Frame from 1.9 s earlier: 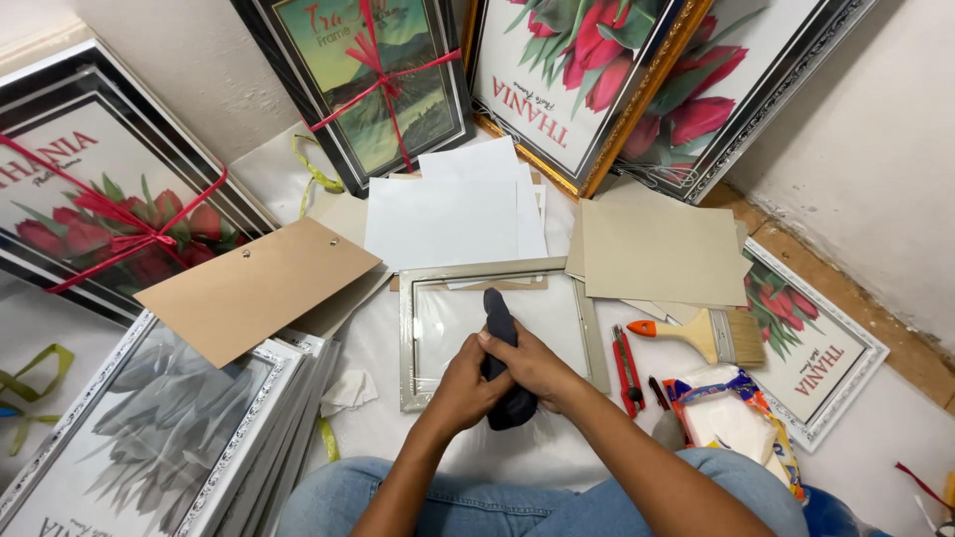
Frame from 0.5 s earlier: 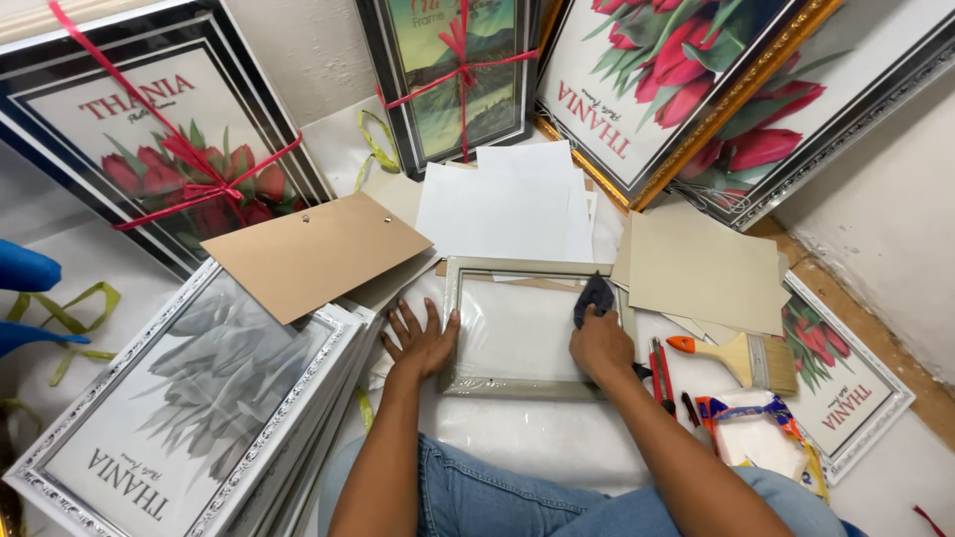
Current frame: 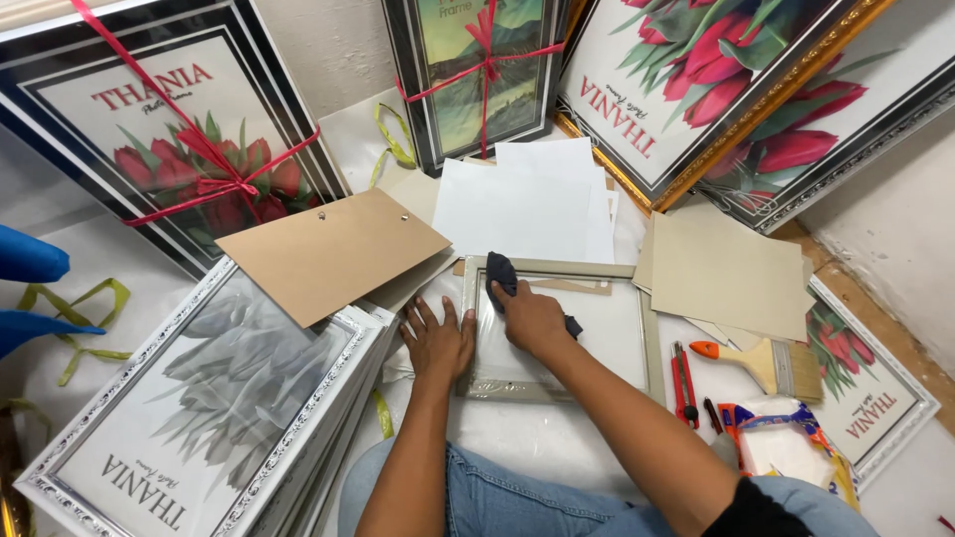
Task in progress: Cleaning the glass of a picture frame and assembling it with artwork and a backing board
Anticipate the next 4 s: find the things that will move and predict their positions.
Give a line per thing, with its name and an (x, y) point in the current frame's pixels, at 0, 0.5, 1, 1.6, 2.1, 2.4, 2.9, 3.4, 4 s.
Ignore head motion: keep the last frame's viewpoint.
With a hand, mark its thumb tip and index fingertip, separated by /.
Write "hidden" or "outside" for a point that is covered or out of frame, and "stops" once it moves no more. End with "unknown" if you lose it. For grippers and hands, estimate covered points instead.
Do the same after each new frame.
dark cleaning cloth: (503, 276) (634, 288) (502, 319) (521, 311) (502, 309) (625, 314) (608, 328) (622, 306) (554, 331)
left hand: (472, 309)/(445, 302) (473, 306)/(447, 299) (468, 309)/(447, 300) (487, 326)/(447, 298) (485, 328)/(444, 297) stops
right hand: (514, 319)/(498, 286) (638, 324)/(637, 301) (531, 349)/(501, 333) (552, 343)/(521, 325) (530, 355)/(498, 324) (641, 361)/(618, 329) (626, 362)/(614, 330) (620, 344)/(633, 313) (574, 363)/(555, 325)

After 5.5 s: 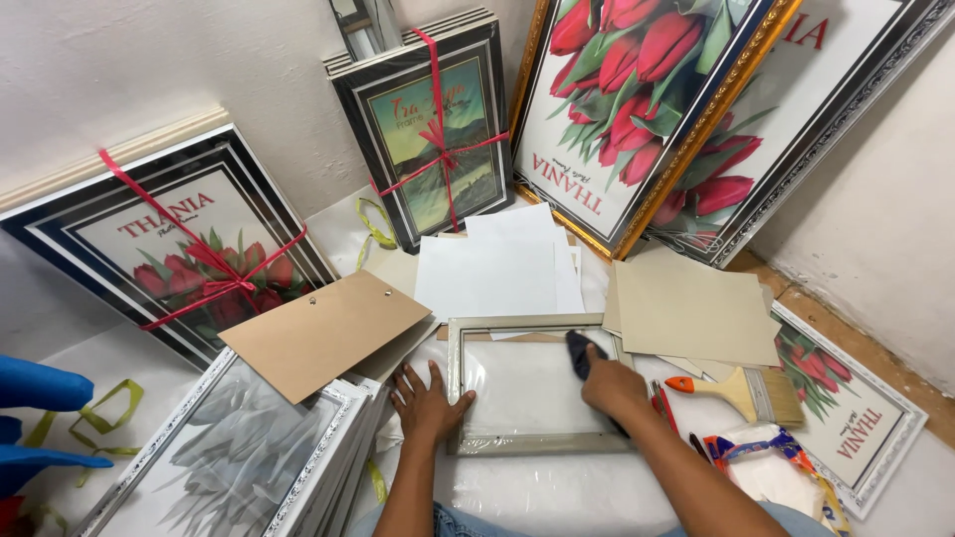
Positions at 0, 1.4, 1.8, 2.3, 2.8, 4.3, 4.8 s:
dark cleaning cloth: (582, 354) (558, 342) (501, 351) (606, 374) (537, 377) (530, 387) (598, 373)
right hand: (602, 386)/(594, 346) (537, 371)/(558, 345) (519, 388)/(505, 350) (605, 415)/(613, 382) (563, 412)/(538, 380) (564, 417)/(534, 389) (595, 409)/(596, 415)

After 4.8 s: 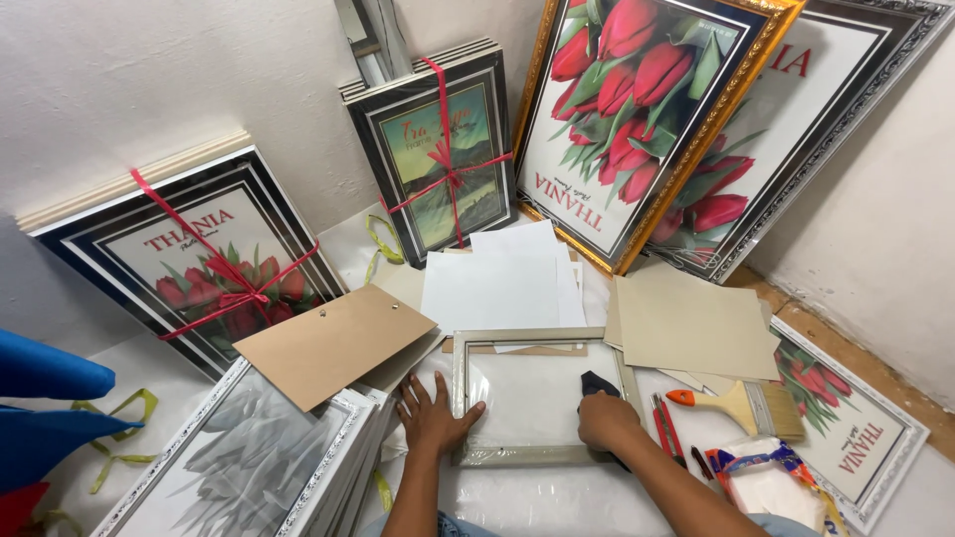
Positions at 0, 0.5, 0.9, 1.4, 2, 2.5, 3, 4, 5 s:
dark cleaning cloth: (598, 388) (557, 377) (509, 384) (558, 372) (596, 358) (485, 386) (598, 360) (604, 361) (520, 361)
right hand: (596, 424)/(597, 429) (563, 407)/(566, 376) (537, 406)/(513, 381) (557, 409)/(564, 371) (618, 389)/(599, 363) (493, 431)/(489, 388) (608, 392)/(609, 358) (609, 398)/(619, 361) (516, 399)/(533, 355)

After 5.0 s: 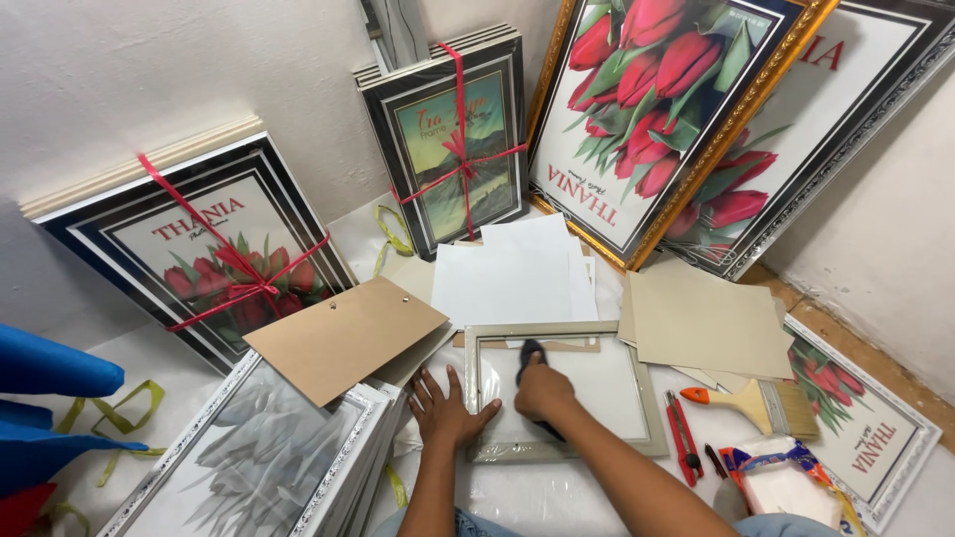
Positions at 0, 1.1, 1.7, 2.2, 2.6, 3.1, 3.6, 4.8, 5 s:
dark cleaning cloth: (531, 358) (508, 421) (628, 393) (627, 390) (626, 388) (593, 394) (506, 363) (620, 385) (622, 381)
left hand: (499, 403)/(447, 369) (483, 389)/(447, 370) (487, 393)/(448, 369) (489, 395)/(449, 368) (490, 394)/(448, 368) (491, 394)/(448, 367) (478, 387)/(450, 368) (476, 380)/(440, 344) (479, 384)/(458, 353)
right hand: (527, 396)/(544, 352) (537, 449)/(508, 426) (640, 433)/(633, 387) (627, 435)/(630, 390) (624, 437)/(629, 387) (589, 437)/(596, 392) (505, 405)/(503, 364) (626, 418)/(614, 383) (623, 417)/(615, 376)

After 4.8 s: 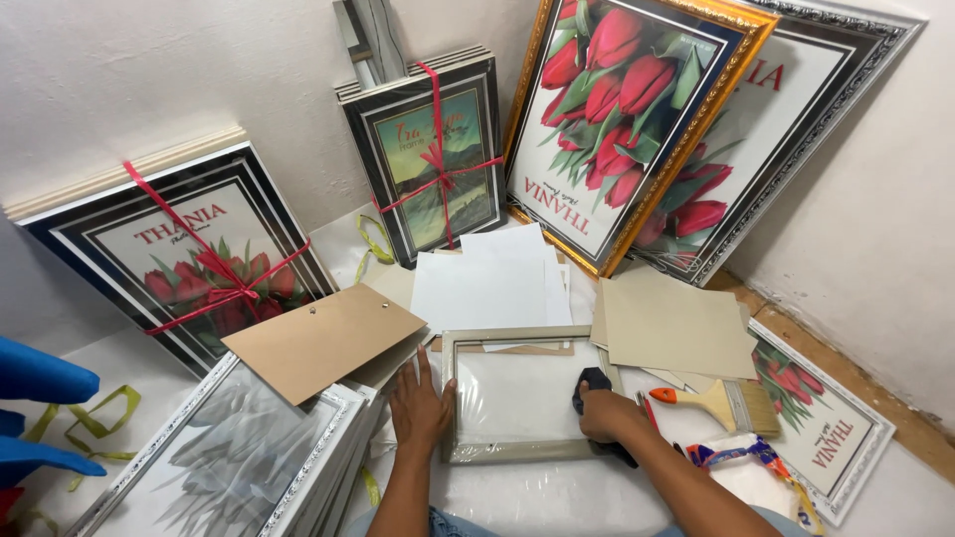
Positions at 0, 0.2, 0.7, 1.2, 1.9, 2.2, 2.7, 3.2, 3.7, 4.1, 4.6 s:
dark cleaning cloth: (591, 386) (593, 382) (589, 375) (588, 376) (587, 375) (586, 376) (587, 374) (496, 386) (467, 373) (599, 373) (473, 416)
left hand: (452, 382)/(417, 348) (456, 387)/(435, 357) (467, 263)/(422, 209) (457, 398)/(437, 363) (458, 404)/(470, 397) (111, 506)/(163, 502) (466, 427)/(440, 386) (453, 416)/(436, 393) stops
right hand: (595, 417)/(585, 384) (593, 417)/(587, 378) (586, 411)/(583, 372) (586, 412)/(583, 374) (595, 414)/(577, 368) (584, 411)/(580, 373) (585, 409)/(582, 371) (501, 423)/(489, 392) (481, 410)/(459, 376) (607, 413)/(600, 371) (495, 442)/(475, 425)

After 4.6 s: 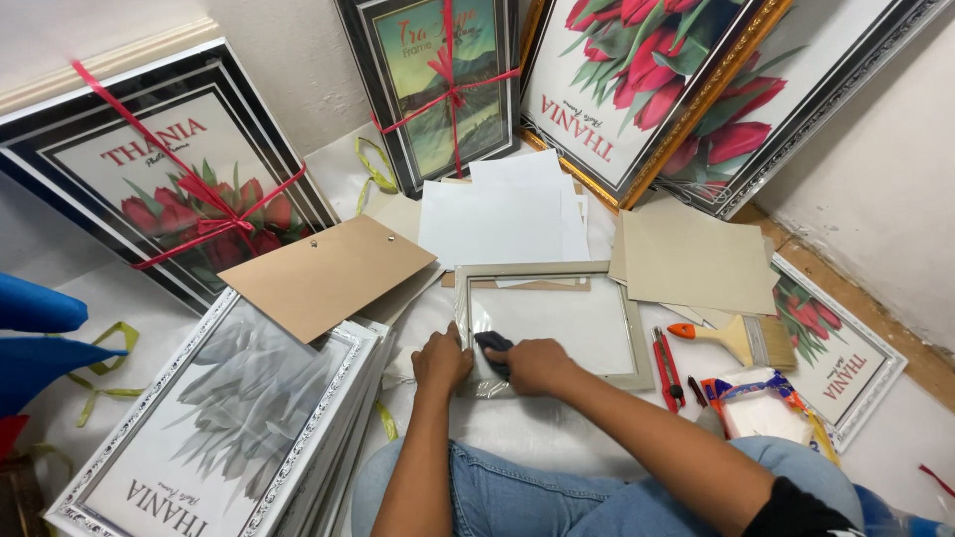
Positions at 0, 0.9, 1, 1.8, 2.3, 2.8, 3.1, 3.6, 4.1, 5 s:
dark cleaning cloth: (492, 349) (499, 344) (512, 344) (561, 337) (556, 331) (593, 311) (482, 319) (606, 306) (502, 351) (544, 338)
left hand: (469, 351)/(452, 329) (471, 350)/(454, 326) (470, 349)/(454, 326) (470, 358)/(453, 333) (468, 360)/(450, 335) (468, 361)/(452, 334) (469, 361)/(453, 335) (467, 360)/(450, 334) (467, 361)/(448, 335) (531, 345)/(538, 346)
right hand: (516, 375)/(494, 357) (503, 383)/(497, 349) (531, 381)/(511, 350) (561, 373)/(557, 339) (550, 375)/(551, 335) (580, 345)/(592, 316) (478, 357)/(477, 325) (615, 336)/(618, 304) (527, 384)/(506, 351) (556, 358)/(548, 350)

